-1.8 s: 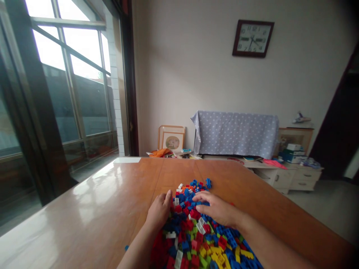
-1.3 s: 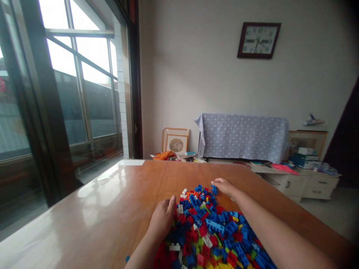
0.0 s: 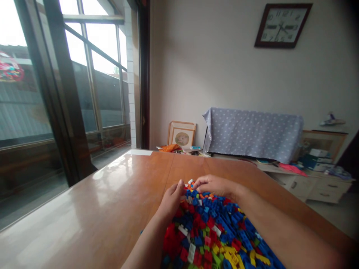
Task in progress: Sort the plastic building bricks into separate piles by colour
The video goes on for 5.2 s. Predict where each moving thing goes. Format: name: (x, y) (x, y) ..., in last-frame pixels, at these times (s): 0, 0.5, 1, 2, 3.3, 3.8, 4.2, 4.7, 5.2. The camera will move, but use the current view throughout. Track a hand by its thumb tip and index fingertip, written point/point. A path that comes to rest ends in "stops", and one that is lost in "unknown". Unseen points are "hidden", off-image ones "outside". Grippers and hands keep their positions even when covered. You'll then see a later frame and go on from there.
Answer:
pile of mixed-colour plastic bricks: (212, 232) (198, 227) (205, 241) (216, 238) (216, 244) (216, 246) (212, 244) (209, 241) (217, 241)
left hand: (183, 181)/(187, 188) (172, 179)/(175, 187) (181, 182)/(186, 192) (209, 219)/(202, 199) (195, 196)/(193, 203) (200, 194)/(200, 196) (187, 183)/(188, 186) (181, 182)/(182, 188) (173, 178)/(176, 184)
right hand: (198, 191)/(193, 191) (182, 186)/(184, 185) (188, 199)/(186, 199) (210, 194)/(214, 197) (248, 215)/(242, 212) (231, 198)/(223, 194) outside/(248, 239) (233, 265)/(229, 220) outside/(190, 253)

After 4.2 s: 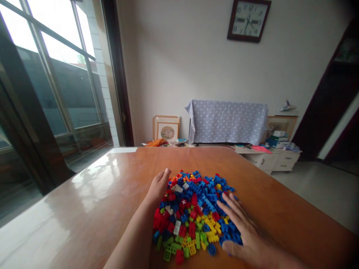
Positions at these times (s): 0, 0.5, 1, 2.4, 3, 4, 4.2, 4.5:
pile of mixed-colour plastic bricks: (194, 214) (191, 212) (197, 210) (203, 203) (208, 200) (205, 207) stops
left hand: (169, 169)/(172, 173) (165, 170)/(168, 176) (157, 168)/(162, 174) (157, 170)/(161, 178) (159, 169)/(166, 174) unknown
right hand: (225, 243)/(220, 203) (209, 224)/(206, 193) outside/(174, 221) (159, 230)/(156, 218) (166, 218)/(164, 208) (213, 168)/(206, 173) (215, 167)/(208, 172) (220, 164)/(212, 169)

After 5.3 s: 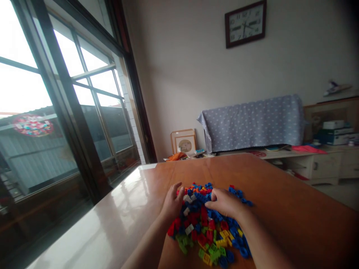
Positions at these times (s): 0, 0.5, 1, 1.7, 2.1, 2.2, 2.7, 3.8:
pile of mixed-colour plastic bricks: (206, 223) (209, 221) (199, 218) stops
long blue brick: hidden hidden (174, 191) (139, 201) (139, 202) (140, 201) stops
long blue brick: hidden hidden (182, 191) (144, 203) (145, 204) (145, 204) stops
left hand: (184, 189)/(184, 184) (201, 195)/(203, 191) (193, 196)/(189, 192) (150, 203)/(148, 200) (147, 204)/(147, 201) (148, 203)/(148, 201) (151, 209)/(149, 200) (152, 207)/(150, 206)
right hand: (209, 203)/(214, 202) (213, 190)/(212, 193) (199, 188)/(199, 188) (197, 193)/(198, 193) (198, 193)/(199, 193) stops

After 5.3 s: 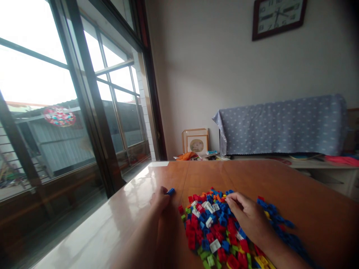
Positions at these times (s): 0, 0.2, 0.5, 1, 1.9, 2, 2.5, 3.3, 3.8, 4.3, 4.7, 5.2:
pile of mixed-colour plastic bricks: (224, 229) (224, 229) (224, 229) (224, 229) (231, 238) (232, 238) (234, 239) (235, 240) stops
right hand: (229, 200)/(228, 204) (230, 200)/(229, 205) (229, 201)/(229, 206) (241, 194)/(239, 194) (226, 218)/(221, 203) (231, 216)/(224, 204) (242, 209)/(233, 202) (241, 205)/(237, 205) (240, 212)/(234, 211) (234, 219)/(221, 198) (234, 217)/(227, 209) (241, 207)/(234, 201)

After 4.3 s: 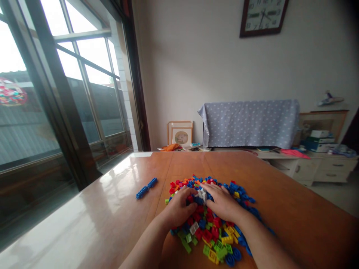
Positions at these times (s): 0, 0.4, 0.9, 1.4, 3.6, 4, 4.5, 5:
small blue brick: hidden hidden hidden (193, 199) hidden hidden (149, 191) (149, 191)
left hand: (194, 207)/(199, 195) (196, 207)/(198, 198) (195, 205)/(198, 199) (196, 207)/(198, 201) (164, 189)/(165, 188) (161, 187)/(162, 190) (186, 220)/(185, 192) (183, 203)/(189, 196)
right hand: (210, 200)/(200, 184) (210, 199)/(205, 193) (216, 190)/(211, 186) (210, 198)/(204, 189) (210, 183)/(207, 184) (211, 183)/(209, 182) (199, 216)/(193, 191) (205, 199)/(199, 194)

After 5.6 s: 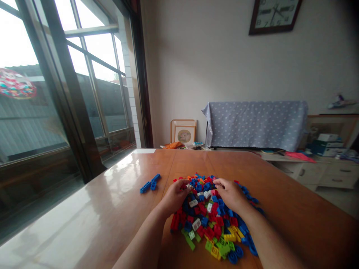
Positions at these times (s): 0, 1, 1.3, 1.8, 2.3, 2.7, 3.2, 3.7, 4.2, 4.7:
left hand: (192, 189)/(192, 184) (184, 178)/(182, 177) (184, 179)/(179, 181) (183, 182)/(179, 183) (181, 195)/(178, 195) (183, 203)/(184, 198) (191, 187)/(192, 189) (189, 184)/(191, 181) (189, 189)/(190, 190) (193, 193)/(195, 195)
right hand: (218, 186)/(213, 183) (217, 182)/(213, 181) (216, 183)/(212, 182) (216, 182)/(213, 182) (216, 183)/(213, 183) (220, 179)/(217, 179) (235, 173)/(232, 172) (236, 181)/(237, 186) (234, 194)/(240, 199) (236, 207)/(233, 201)

